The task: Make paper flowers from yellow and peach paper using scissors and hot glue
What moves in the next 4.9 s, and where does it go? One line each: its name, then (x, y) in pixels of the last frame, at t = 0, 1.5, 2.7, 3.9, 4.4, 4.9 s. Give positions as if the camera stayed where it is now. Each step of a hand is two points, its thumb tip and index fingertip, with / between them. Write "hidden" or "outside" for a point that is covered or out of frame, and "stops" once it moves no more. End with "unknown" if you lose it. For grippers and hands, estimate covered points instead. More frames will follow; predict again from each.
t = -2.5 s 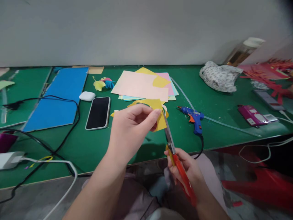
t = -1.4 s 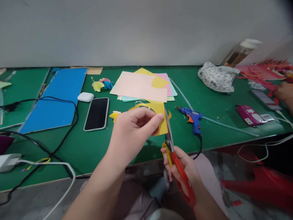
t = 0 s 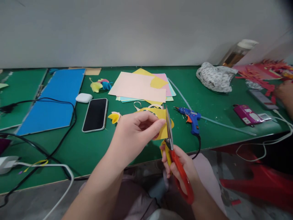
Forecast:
scissors with red and yellow handles: (172, 152) (158, 134) hidden (178, 117) (186, 97) (164, 119)
yellow paper piece with curved cutout: (159, 119) (132, 96) (133, 118) (147, 86) (164, 91) (136, 78)
thin curved yellow paper offcut: hidden hidden (169, 123) hidden (142, 125) (142, 125)
left hand: (162, 123)/(160, 132) (137, 97)/(135, 103) (132, 119)/(130, 133) (149, 87)/(149, 91) (164, 97)/(165, 101) (141, 85)/(140, 91)
right hand: (170, 159)/(160, 149) (155, 142)/(153, 136) unknown

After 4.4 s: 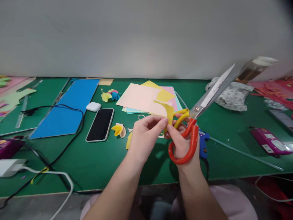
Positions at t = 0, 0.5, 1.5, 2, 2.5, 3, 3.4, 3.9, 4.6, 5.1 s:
scissors with red and yellow handles: (192, 120) (166, 142) (161, 158) stops
yellow paper piece with curved cutout: (168, 112) (141, 101) (140, 101) (141, 100) stops
left hand: (168, 119)/(169, 123) (145, 108)/(143, 113) (142, 108)/(141, 116) (143, 108)/(141, 116) (143, 107)/(141, 114) (143, 107)/(142, 114) (143, 106)/(141, 114) (143, 107)/(141, 114) (143, 106)/(142, 114) (145, 110)/(144, 116)
right hand: (167, 125)/(176, 117) (151, 154)/(159, 135) (149, 168)/(155, 153) (149, 169)/(156, 154) (149, 169)/(155, 155) (150, 171)/(152, 159) (150, 171)/(153, 159) (151, 173)/(151, 159) (151, 173)/(150, 156) (151, 171)/(149, 156)

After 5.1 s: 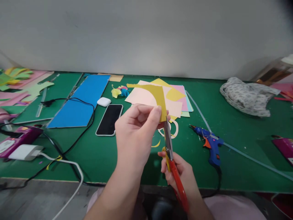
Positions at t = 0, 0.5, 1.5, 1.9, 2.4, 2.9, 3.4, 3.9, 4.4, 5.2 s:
yellow paper piece with curved cutout: (159, 98) (161, 99) (165, 100) (164, 100) (164, 100) (164, 100) (164, 100) (169, 102) stops
left hand: (161, 108)/(160, 115) (162, 109)/(160, 115) (166, 111)/(162, 117) (166, 110)/(162, 117) (165, 110)/(162, 117) (166, 110)/(163, 117) (166, 109)/(163, 118) (171, 111)/(166, 120) stops
right hand: (159, 172)/(157, 156) (166, 173)/(157, 157) (162, 172)/(159, 157) (161, 170)/(159, 158) (161, 172)/(161, 159) (159, 169)/(161, 159) (160, 171)/(159, 158) (162, 168)/(160, 156) (169, 168)/(160, 157) (171, 168)/(161, 158)

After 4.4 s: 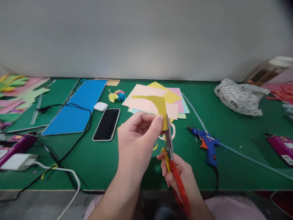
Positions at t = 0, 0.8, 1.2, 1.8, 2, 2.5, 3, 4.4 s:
yellow paper piece with curved cutout: (161, 107) (161, 107) (161, 107) (159, 109) (158, 110) (165, 113) (166, 114) (169, 117)
left hand: (164, 116)/(160, 125) (164, 115)/(161, 124) (165, 116)/(161, 124) (158, 112)/(158, 115) (157, 114)/(156, 118) (164, 117)/(163, 123) (164, 117)/(162, 124) (167, 120)/(165, 129)
right hand: (165, 171)/(157, 160) (167, 171)/(158, 162) (167, 171)/(158, 162) (162, 170)/(159, 163) (163, 171)/(157, 162) (170, 171)/(157, 155) (171, 175)/(162, 166) (181, 183)/(162, 170)

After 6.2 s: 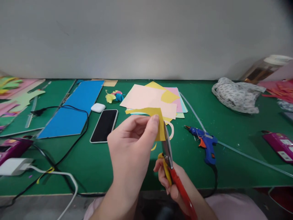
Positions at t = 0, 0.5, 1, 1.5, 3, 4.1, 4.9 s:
scissors with red and yellow handles: hidden (172, 166) (172, 166) (173, 166) (172, 165) (173, 163) (172, 175)
yellow paper piece with curved cutout: (159, 117) (161, 119) (163, 120) (163, 120) (164, 119) (166, 121) (147, 115)
left hand: (157, 116)/(157, 125) (159, 118)/(158, 127) (160, 119)/(159, 127) (161, 121)/(161, 129) (162, 120)/(161, 128) (164, 121)/(163, 129) (147, 110)/(147, 119)

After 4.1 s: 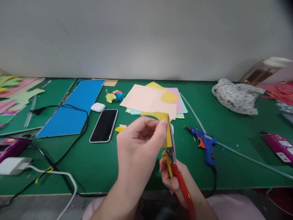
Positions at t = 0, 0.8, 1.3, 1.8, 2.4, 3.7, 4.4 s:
scissors with red and yellow handles: (174, 164) (172, 175) (172, 176) (171, 176) (216, 146) (177, 167) (176, 167)
yellow paper piece with curved cutout: (167, 121) (148, 115) (145, 114) (146, 114) (166, 120) (146, 106) (148, 108)
left hand: (165, 122)/(164, 129) (149, 110)/(148, 120) (146, 110)/(146, 120) (145, 111)/(146, 119) (165, 119)/(165, 124) (154, 116)/(149, 122) (155, 118)/(151, 126)
right hand: (175, 179)/(162, 172) (164, 164)/(161, 178) unknown

